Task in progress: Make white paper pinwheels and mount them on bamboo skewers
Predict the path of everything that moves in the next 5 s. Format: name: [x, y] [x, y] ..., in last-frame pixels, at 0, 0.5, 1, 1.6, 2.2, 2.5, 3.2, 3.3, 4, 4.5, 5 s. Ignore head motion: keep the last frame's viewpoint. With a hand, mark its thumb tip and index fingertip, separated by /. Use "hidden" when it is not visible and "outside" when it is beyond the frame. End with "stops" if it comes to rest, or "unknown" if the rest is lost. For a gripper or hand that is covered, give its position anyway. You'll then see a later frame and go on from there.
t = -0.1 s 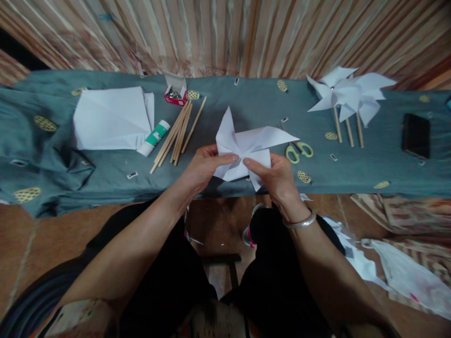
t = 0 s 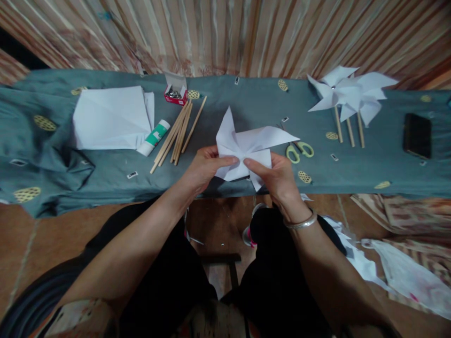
white paper pinwheel: [242, 155] [239, 151] [229, 143] [236, 148] [239, 150] [238, 150] [237, 148] [235, 145] [132, 96] [59, 83] [81, 91]
left hand: [243, 160]/[239, 154] [239, 155]/[234, 153] [231, 148]/[226, 143] [241, 156]/[235, 151] [240, 158]/[237, 152] [242, 156]/[238, 151] [239, 151]/[233, 148] [237, 148]/[230, 145] [140, 106]/[131, 101] [78, 91]/[69, 89] [91, 95]/[87, 95]
right hand: [243, 161]/[246, 158] [244, 157]/[246, 156] [253, 172]/[240, 156] [249, 162]/[242, 151] [244, 159]/[242, 157] [244, 160]/[240, 157] [242, 161]/[242, 160] [242, 163]/[242, 163] [243, 155]/[240, 154] [186, 125]/[179, 126] [175, 99]/[176, 98]

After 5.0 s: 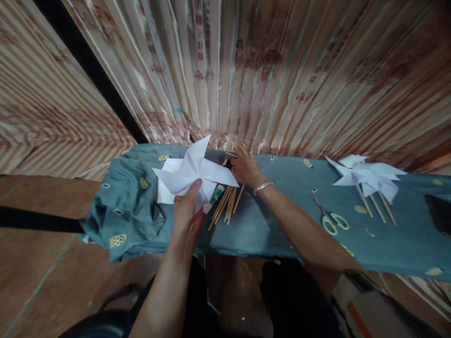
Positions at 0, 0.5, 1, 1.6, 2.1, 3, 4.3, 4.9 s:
white paper pinwheel: [197, 175] [196, 176] [198, 176] [214, 178] [239, 183] [245, 181] stops
metal thumbtack: hidden hidden hidden hidden [276, 206] [265, 204] [270, 205] [270, 203]
left hand: [204, 179]/[196, 175] [202, 180]/[196, 174] [202, 180]/[196, 174] [218, 183]/[212, 178] [244, 188]/[235, 180] [248, 183]/[240, 182] stops
right hand: [233, 168]/[231, 166] [232, 164]/[234, 165] [234, 164]/[232, 165] [264, 203]/[262, 205] [280, 206]/[274, 202] [271, 203]/[269, 202] [272, 204]/[271, 207] [272, 204]/[269, 201]

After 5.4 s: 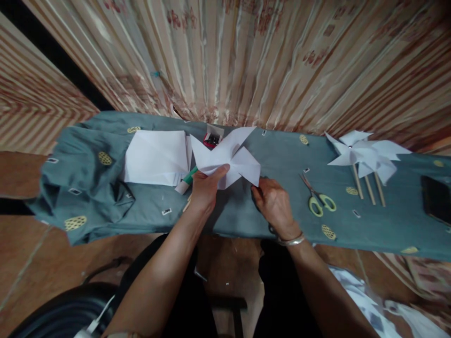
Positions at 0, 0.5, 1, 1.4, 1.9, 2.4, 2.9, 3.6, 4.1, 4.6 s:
white paper pinwheel: [229, 162] [237, 167] [264, 180] [267, 183] [266, 184] [265, 185] [263, 186] stops
metal thumbtack: [263, 183] [275, 181] [270, 191] [269, 191] [268, 191] [267, 193] [265, 194] stops
left hand: [232, 165]/[226, 165] [238, 171]/[234, 168] [266, 188]/[264, 183] [268, 190]/[266, 187] [267, 190]/[263, 191] [268, 194]/[263, 191] [269, 195]/[261, 190] [269, 196]/[263, 187] stops
right hand: [255, 187]/[252, 189] [275, 186]/[274, 183] [276, 196]/[270, 194] [275, 194]/[271, 194] [273, 194]/[269, 194] [270, 194]/[268, 193] [268, 194]/[267, 193] [268, 196]/[280, 168] [267, 195]/[281, 170] [266, 195]/[276, 173]

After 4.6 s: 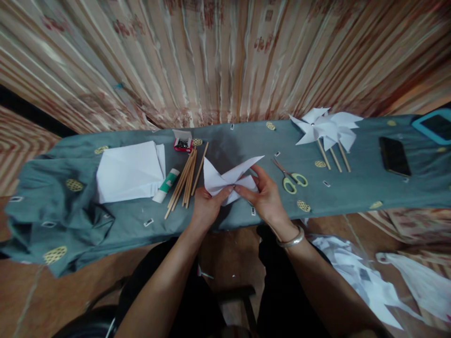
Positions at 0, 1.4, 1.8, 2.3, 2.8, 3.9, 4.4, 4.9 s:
right hand: [234, 187]/[243, 165] [234, 188]/[243, 168] [234, 187]/[239, 172] [234, 187]/[238, 173] [232, 189]/[238, 175] [236, 188]/[238, 174] stops

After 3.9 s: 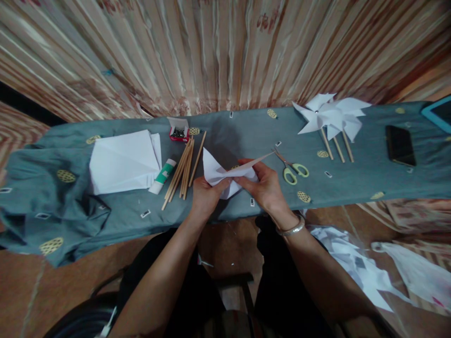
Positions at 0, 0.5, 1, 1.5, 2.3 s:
left hand: [232, 179]/[227, 174] [232, 179]/[228, 174] [235, 183]/[231, 177] [232, 184]/[229, 178] [235, 186]/[232, 181]

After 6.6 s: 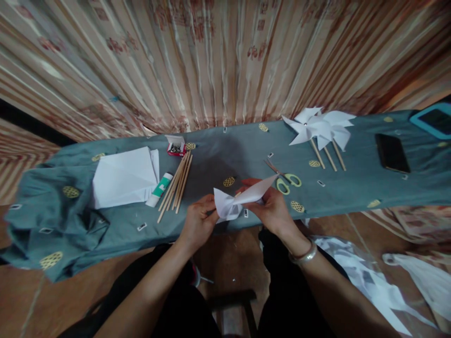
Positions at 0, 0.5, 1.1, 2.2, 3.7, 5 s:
white paper pinwheel: [237, 201] [237, 198] [255, 187] [241, 155] [232, 144] [216, 142]
bamboo skewer: hidden hidden [226, 207] [222, 193] [225, 187] [221, 179]
metal thumbtack: hidden hidden hidden [241, 154] [232, 143] [216, 141]
left hand: [230, 207]/[234, 212] [228, 205]/[232, 209] [224, 213]/[228, 207] [226, 199]/[228, 194] [229, 193]/[228, 185] [226, 191]/[225, 183]
right hand: [240, 201]/[241, 185] [236, 200]/[238, 186] [257, 185]/[259, 172] [274, 163]/[269, 157] [264, 152]/[266, 147] [234, 173]/[236, 178]

